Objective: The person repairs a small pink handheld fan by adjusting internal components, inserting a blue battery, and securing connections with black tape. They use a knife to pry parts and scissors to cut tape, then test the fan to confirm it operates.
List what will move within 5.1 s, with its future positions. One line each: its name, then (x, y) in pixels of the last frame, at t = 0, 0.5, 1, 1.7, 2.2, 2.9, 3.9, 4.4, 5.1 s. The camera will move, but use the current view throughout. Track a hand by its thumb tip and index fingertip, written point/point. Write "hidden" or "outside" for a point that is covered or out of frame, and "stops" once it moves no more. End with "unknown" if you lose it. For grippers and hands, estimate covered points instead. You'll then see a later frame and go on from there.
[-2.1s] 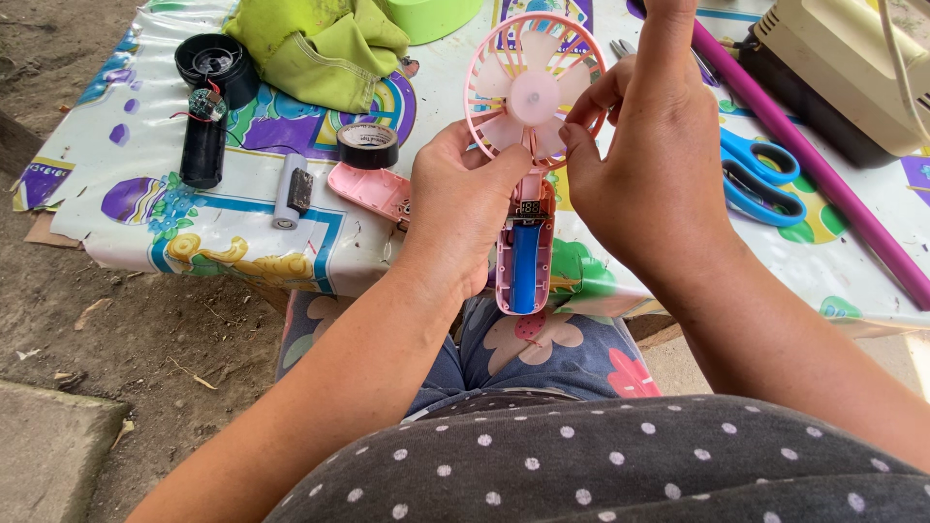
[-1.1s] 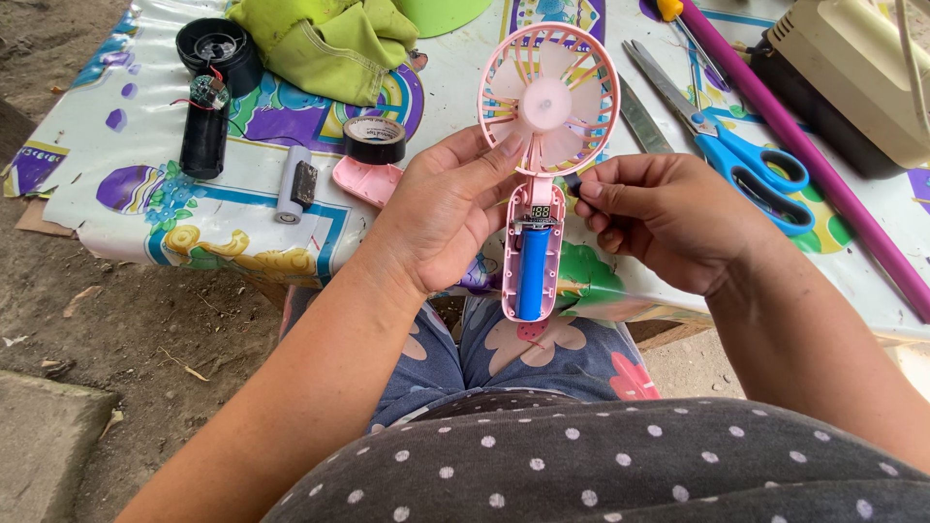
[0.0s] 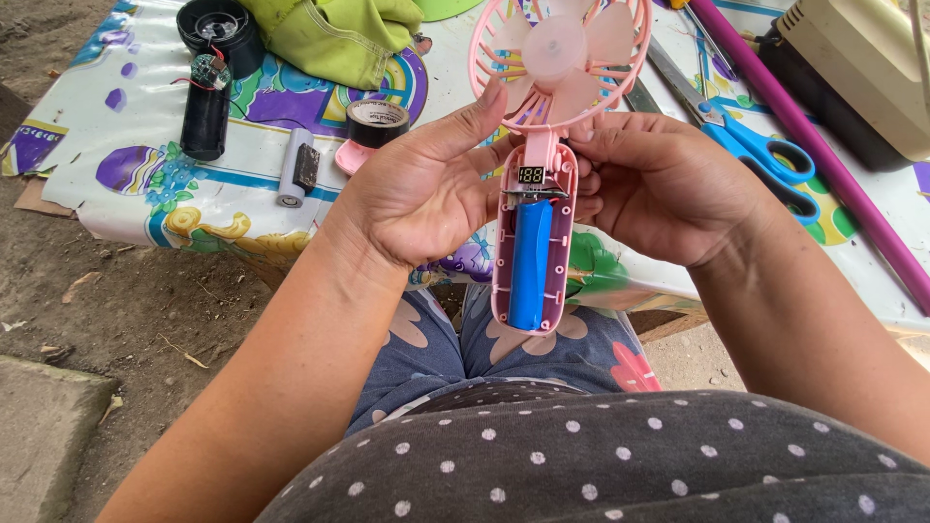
small pink handheld fan with blue battery: (542, 151) (542, 149) (543, 146) (540, 146) (543, 149) (465, 130) (470, 109) (498, 77) (512, 104)
small strip of black tape: hidden hidden hidden (574, 130) (568, 136) (537, 93) (563, 94) (587, 127) (634, 108)
left hand: (483, 91)/(542, 106) (481, 86)/(539, 102) (483, 81)/(540, 95) (480, 86)/(533, 92) (482, 86)/(536, 92) (452, 94)/(499, 80) (470, 60)/(516, 51) (465, 35)/(487, 26) (484, 69)/(474, 73)
right hand: (585, 123)/(569, 146) (589, 116)/(563, 138) (590, 117)/(562, 135) (595, 120)/(562, 140) (587, 125)/(550, 137) (558, 88)/(564, 110) (571, 97)/(569, 101) (517, 174)/(588, 121) (561, 175)/(644, 101)

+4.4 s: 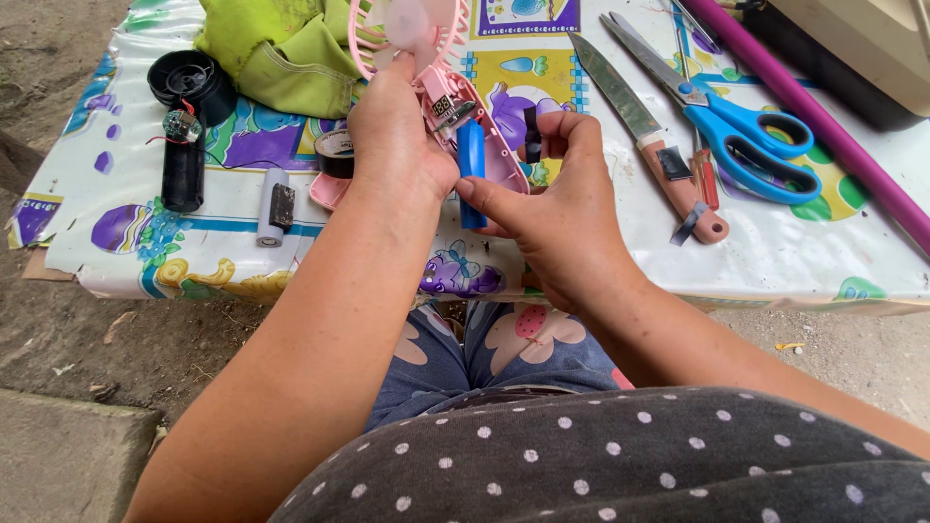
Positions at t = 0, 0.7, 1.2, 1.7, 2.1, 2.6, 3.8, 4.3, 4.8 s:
small pink handheld fan with blue battery: (440, 90) (455, 116) (459, 108) (463, 112) (470, 98) (473, 119) (428, 136) (397, 142) (378, 148)
small strip of black tape: (532, 131) (574, 106) (584, 111) (591, 107) (581, 133) (573, 156) (534, 147) (482, 115) (464, 120)
left hand: (405, 50)/(428, 36) (425, 84)/(421, 86) (436, 81)/(418, 81) (471, 105)/(438, 79) (495, 134)/(441, 84) (491, 163)/(445, 91) (384, 126)/(443, 112) (361, 140)/(437, 114) (353, 148)/(431, 101)
right hand: (465, 189)/(535, 124) (512, 183)/(581, 99) (506, 188)/(581, 102) (515, 174)/(594, 100) (531, 151)/(578, 128) (518, 200)/(573, 150) (547, 142)/(538, 150) (498, 110)/(497, 122) (481, 117)/(484, 131)

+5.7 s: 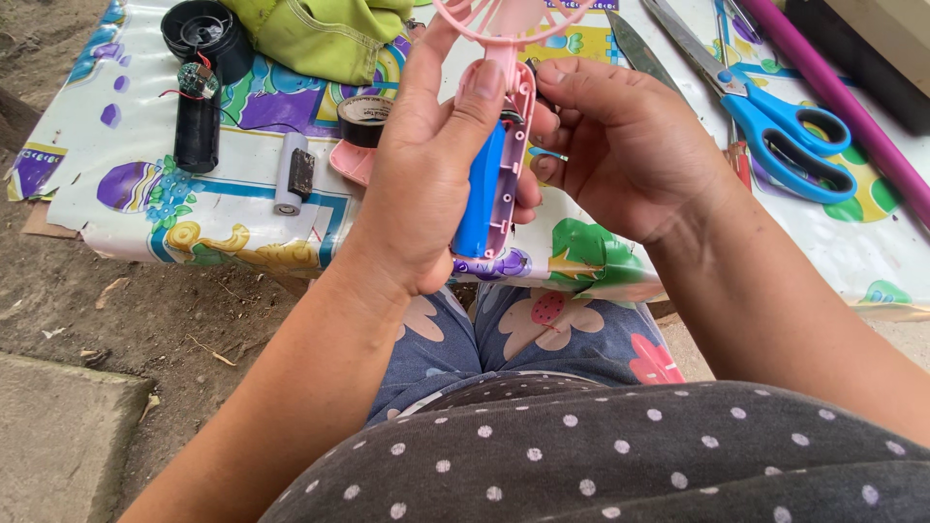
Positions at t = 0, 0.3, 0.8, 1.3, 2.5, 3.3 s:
small pink handheld fan with blue battery: (501, 94) (511, 89) (522, 82) (525, 82) (531, 83) (541, 85)
left hand: (489, 66)/(481, 3) (498, 59)/(496, 5) (515, 37)/outside (517, 45)/outside (525, 35)/outside (539, 39)/outside
right hand: (556, 72)/(541, 83) (559, 60)/(563, 110) (563, 65)/(587, 114) (569, 54)/(580, 103) (581, 34)/(577, 80) (590, 34)/(559, 40)

